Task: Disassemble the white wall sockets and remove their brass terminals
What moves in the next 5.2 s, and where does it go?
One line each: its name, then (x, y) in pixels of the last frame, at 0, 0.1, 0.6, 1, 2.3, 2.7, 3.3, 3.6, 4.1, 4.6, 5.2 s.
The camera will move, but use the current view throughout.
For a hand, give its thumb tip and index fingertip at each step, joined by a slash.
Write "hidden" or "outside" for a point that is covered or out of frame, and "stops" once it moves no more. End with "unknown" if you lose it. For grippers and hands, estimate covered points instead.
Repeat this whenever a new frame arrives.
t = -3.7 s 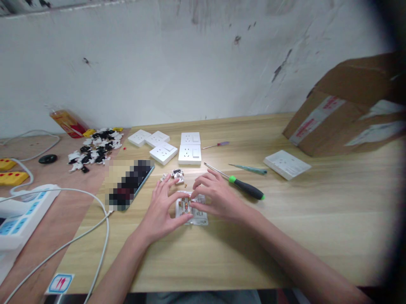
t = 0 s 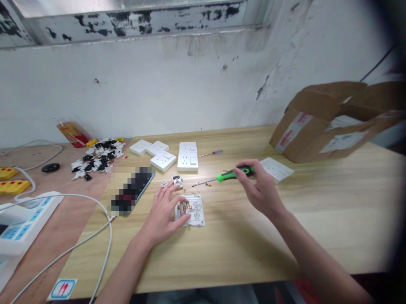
green and black screwdriver: (228, 176) (221, 175) (217, 179) (217, 182) (197, 177) (202, 174) (219, 176) (215, 176) (209, 178) (201, 180) (198, 181)
left hand: (187, 214)/(187, 203) (186, 211)/(186, 200) (180, 200)/(179, 192) (179, 200)/(181, 196) (177, 199)/(180, 199) (178, 199)/(181, 198) (187, 210)/(189, 203) (186, 210)/(188, 203) (186, 210)/(188, 203) (186, 210)/(188, 203) (151, 188)/(145, 177)
right hand: (236, 170)/(237, 167) (227, 171)/(227, 168) (228, 173)/(229, 169) (230, 176)/(231, 172) (203, 178)/(202, 161) (207, 179)/(213, 146) (220, 179)/(229, 149) (217, 179)/(225, 150) (212, 181)/(214, 151) (206, 182)/(202, 154) (204, 183)/(198, 155)

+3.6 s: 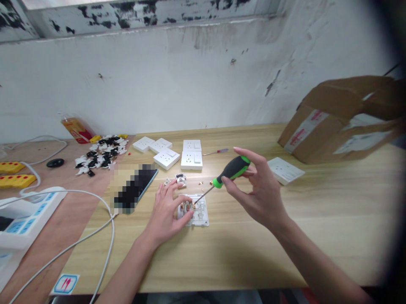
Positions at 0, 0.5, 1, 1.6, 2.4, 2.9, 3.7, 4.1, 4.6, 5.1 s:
green and black screwdriver: (224, 177) (217, 178) (209, 180) (206, 181) (208, 181) (214, 177) (213, 178) (214, 175) (214, 177) (209, 177)
left hand: (190, 210)/(192, 203) (190, 210)/(192, 203) (190, 210)/(192, 203) (154, 186)/(148, 175) (187, 214)/(190, 206) (195, 221)/(202, 211) (193, 222)/(201, 206) (193, 222)/(201, 205) (186, 212)/(190, 201) (189, 210)/(192, 202)
right hand: (224, 180)/(234, 149) (218, 181)/(223, 150) (212, 182)/(209, 153) (210, 183)/(205, 153) (212, 182)/(207, 153) (218, 181)/(222, 144) (214, 181)/(220, 142) (213, 177)/(221, 143) (211, 179)/(217, 147) (208, 179)/(213, 148)

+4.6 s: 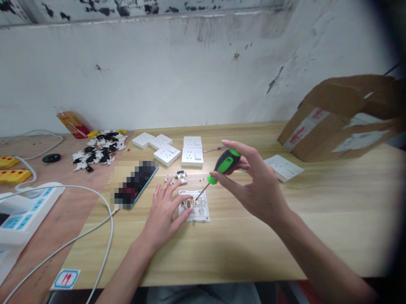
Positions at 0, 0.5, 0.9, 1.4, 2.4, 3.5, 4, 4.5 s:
green and black screwdriver: (218, 173) (213, 173) (212, 173) (210, 174) (211, 175) (207, 176) stops
left hand: (187, 208)/(191, 198) (190, 206)/(193, 198) (189, 206)/(193, 199) (191, 206)/(194, 198) (194, 201)/(196, 201) (194, 201)/(197, 201) (194, 201)/(197, 201) (192, 209)/(192, 196)
right hand: (215, 175)/(222, 143) (211, 175)/(217, 143) (211, 175)/(216, 144) (208, 176)/(211, 144) (209, 178)/(211, 148) (202, 171)/(201, 154) (200, 166)/(199, 148) (201, 170)/(194, 148)

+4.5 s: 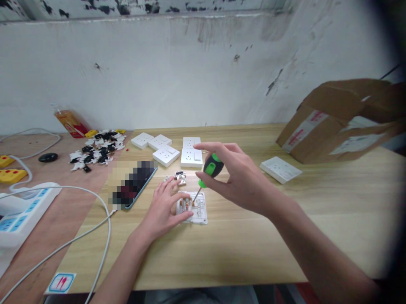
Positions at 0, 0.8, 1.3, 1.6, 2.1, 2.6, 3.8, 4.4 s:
right hand: (200, 171)/(193, 149) (194, 172)/(191, 153) (195, 169)/(186, 152) (193, 167)/(187, 151) (198, 164)/(184, 143) (192, 165)/(188, 153) (196, 167)/(195, 166) (189, 170)/(188, 158)

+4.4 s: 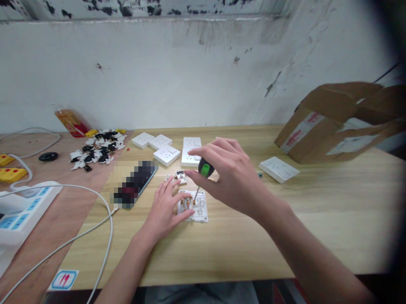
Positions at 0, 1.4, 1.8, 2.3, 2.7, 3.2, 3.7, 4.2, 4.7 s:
right hand: (193, 168)/(191, 157) (198, 164)/(196, 161) (192, 166)/(191, 161) (200, 167)/(191, 151) (195, 175)/(186, 160) (198, 163)/(197, 157) (194, 178)/(184, 164) (195, 169)/(191, 160) (203, 167)/(197, 150)

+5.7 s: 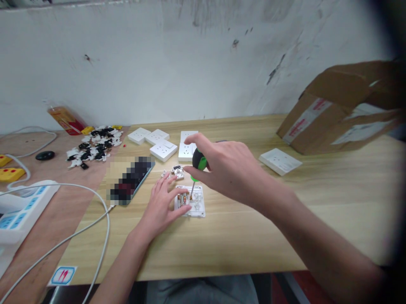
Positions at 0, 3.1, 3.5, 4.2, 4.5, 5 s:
green and black screwdriver: (197, 171) (237, 179) (237, 180) (278, 140) (244, 140) (241, 149)
small brass terminal: hidden (210, 174) (210, 174) (207, 178) (205, 179) (203, 182)
left hand: (188, 205)/(188, 192) (184, 204)/(183, 190) (197, 184)/(197, 176) (212, 174)/(210, 175) (205, 183)/(204, 183) (205, 184)/(204, 179)
right hand: (196, 163)/(190, 144) (231, 181)/(227, 177) (240, 189)/(241, 176) (293, 136)/(298, 122) (252, 132)/(254, 116) (246, 142)/(247, 127)

